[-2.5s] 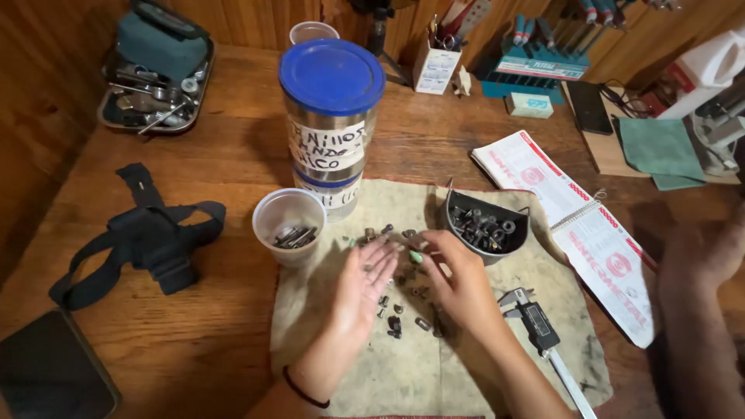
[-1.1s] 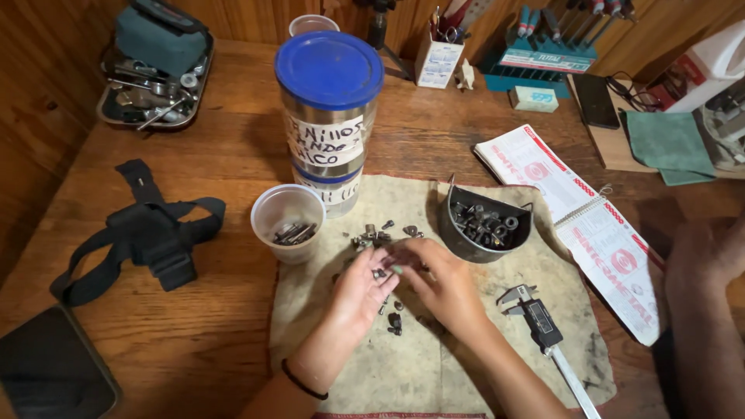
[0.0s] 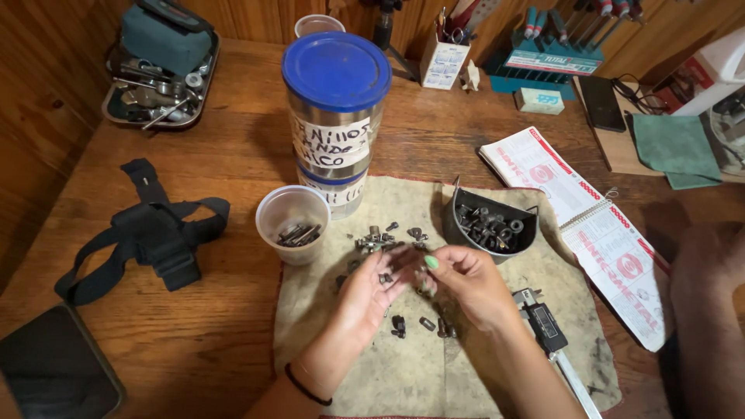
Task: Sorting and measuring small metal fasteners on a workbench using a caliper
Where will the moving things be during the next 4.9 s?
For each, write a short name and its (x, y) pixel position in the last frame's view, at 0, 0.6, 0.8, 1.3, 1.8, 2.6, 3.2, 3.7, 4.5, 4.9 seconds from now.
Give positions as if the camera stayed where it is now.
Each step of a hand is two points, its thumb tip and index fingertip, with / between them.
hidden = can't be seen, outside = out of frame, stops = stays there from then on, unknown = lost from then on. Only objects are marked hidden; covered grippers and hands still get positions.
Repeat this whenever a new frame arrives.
handful of small metal nuts: (385, 278) (370, 258) (389, 281) (375, 261) (397, 264) hidden hidden hidden hidden hidden
dark metal nut: hidden hidden hidden hidden hidden hidden hidden (341, 301) (371, 304) (377, 308)
left hand: (375, 251)/(401, 248) (362, 240)/(379, 233) (380, 255)/(394, 252) (368, 243)/(390, 236) (392, 245)/(407, 248) (485, 223)/(501, 213) (339, 315)/(334, 301) (339, 311)/(347, 289) (374, 315)/(371, 295) (381, 320)/(375, 298)
right hand: (428, 259)/(426, 269) (399, 313)/(392, 308) (410, 270)/(412, 250) (405, 309)/(405, 306) (443, 285)/(441, 274) (516, 227)/(519, 212) (380, 319)/(367, 306) (384, 296)/(372, 288) (410, 291)/(415, 253) (419, 281)/(420, 245)

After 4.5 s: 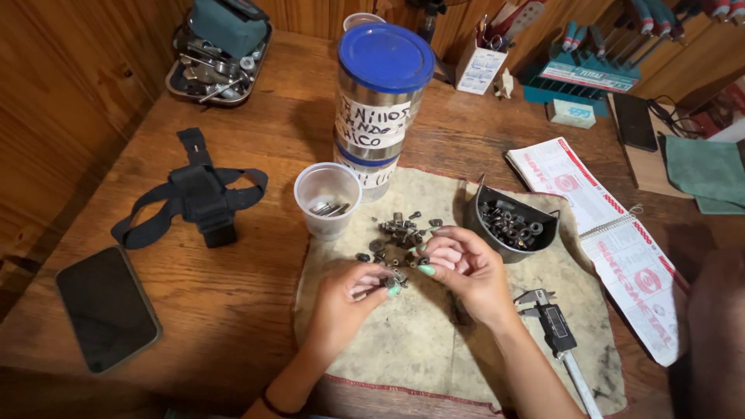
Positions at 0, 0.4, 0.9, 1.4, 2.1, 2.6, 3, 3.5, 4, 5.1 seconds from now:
dark metal nut: (389, 282) (394, 286) (479, 202) hidden hidden hidden hidden hidden hidden hidden
steel flange nut: hidden hidden hidden hidden (361, 265) (364, 258) (397, 274) hidden hidden hidden
left hand: (390, 292)/(390, 273) (396, 298)/(393, 277) (483, 215)/(486, 195) (489, 212)/(491, 204) (358, 280)/(364, 253) (359, 276)/(362, 248) (396, 281)/(396, 251) (388, 275)/(386, 246) (358, 264)/(366, 249) (357, 241)/(367, 241)
right hand: (428, 271)/(436, 236) (437, 261)/(441, 229) (525, 214)/(536, 203) (514, 211)/(524, 203) (410, 251)/(405, 236) (523, 217)/(538, 199) (400, 287)/(392, 263) (441, 249)/(434, 238) (451, 232)/(450, 217) (442, 234)/(437, 212)

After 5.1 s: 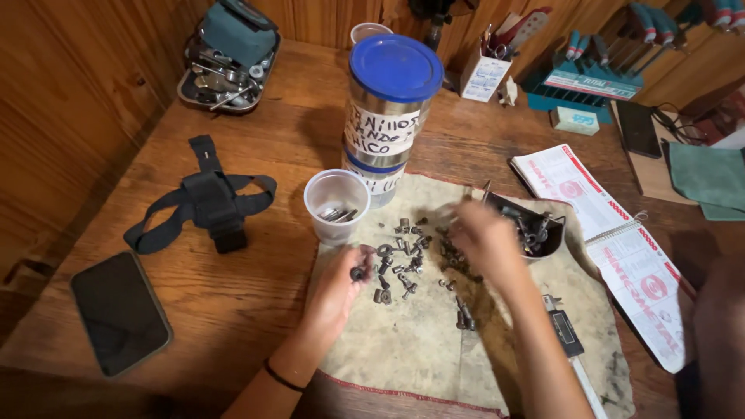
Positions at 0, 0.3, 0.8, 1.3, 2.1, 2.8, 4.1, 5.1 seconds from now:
dark metal fastener: hidden hidden hidden hidden hidden hidden (429, 223) (494, 212)
left hand: (364, 247)/(375, 246) (391, 309)/(378, 284) (369, 294)/(374, 288) (411, 243)/(411, 239) (459, 232)/(470, 211) (381, 255)/(383, 248) (377, 258)/(385, 250) (375, 263)/(384, 256)
right hand: (448, 240)/(444, 218) (382, 274)/(371, 258) (410, 258)/(390, 239) (545, 214)/(552, 209) (519, 206)/(524, 194) (425, 265)/(414, 253) (440, 227)/(437, 213) (504, 213)/(503, 206)

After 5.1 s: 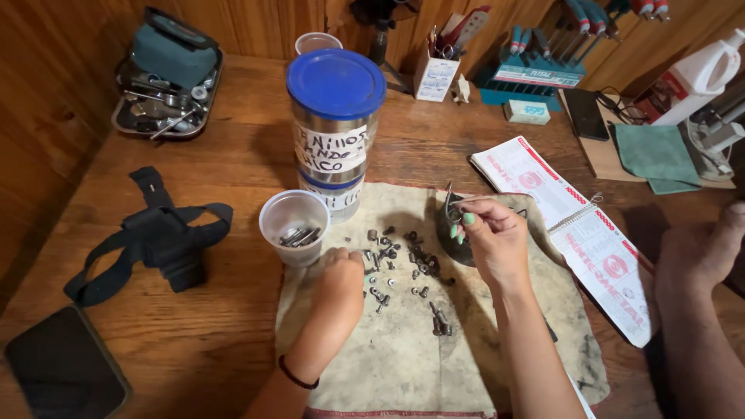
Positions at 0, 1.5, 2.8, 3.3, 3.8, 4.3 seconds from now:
handful of small metal nuts: hidden hidden hidden hidden (369, 224) (378, 243)
left hand: (345, 277)/(354, 268) (457, 215)/(464, 220) (376, 225)/(385, 210) (373, 217)/(383, 207) (348, 202)/(374, 222) (378, 225)/(389, 217)
right hand: (465, 215)/(463, 207) (509, 212)/(513, 205) (425, 277)/(426, 258) (428, 262)/(426, 258) (421, 262)/(414, 253) (411, 262)/(406, 241)

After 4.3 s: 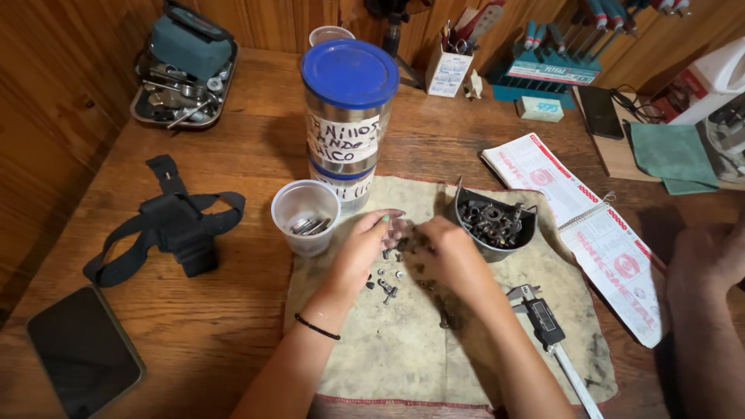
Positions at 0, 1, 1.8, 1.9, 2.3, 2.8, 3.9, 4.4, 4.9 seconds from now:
handful of small metal nuts: (388, 236) (392, 238) (392, 240) (389, 238) (392, 236) (388, 237) (400, 247) (380, 232) (389, 241)
left hand: (388, 219)/(399, 211) (383, 205)/(406, 213) (377, 211)/(407, 217) (374, 210)/(403, 215) (370, 213)/(401, 212) (377, 216)/(399, 214) (396, 227)/(412, 225) (376, 211)/(392, 206) (387, 217)/(395, 216)
right hand: (420, 256)/(415, 235) (437, 247)/(431, 241) (415, 272)/(414, 263) (426, 260)/(424, 241) (435, 251)/(435, 239) (421, 296)/(413, 274) (429, 298)/(422, 284) (433, 235)/(430, 221) (414, 231)/(415, 216)

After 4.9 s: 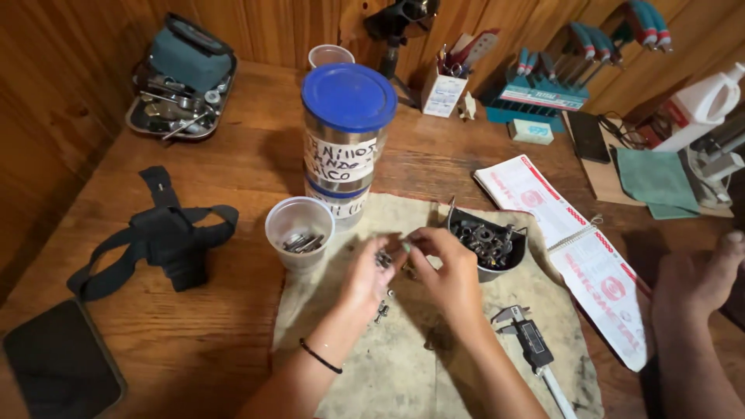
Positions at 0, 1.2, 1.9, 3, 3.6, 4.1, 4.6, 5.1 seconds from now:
left hand: (382, 234)/(390, 234) (388, 242)/(394, 233) (438, 235)/(434, 200) (402, 239)/(420, 234) (409, 248)/(415, 242) (449, 225)/(455, 211) (446, 219)/(452, 217) (366, 261)/(368, 271)
right hand: (408, 251)/(410, 236) (442, 279)/(433, 270) (466, 225)/(459, 222) (456, 265)/(444, 249) (479, 238)/(482, 223) (411, 271)/(413, 263) (490, 235)/(493, 214) (383, 276)/(373, 255)

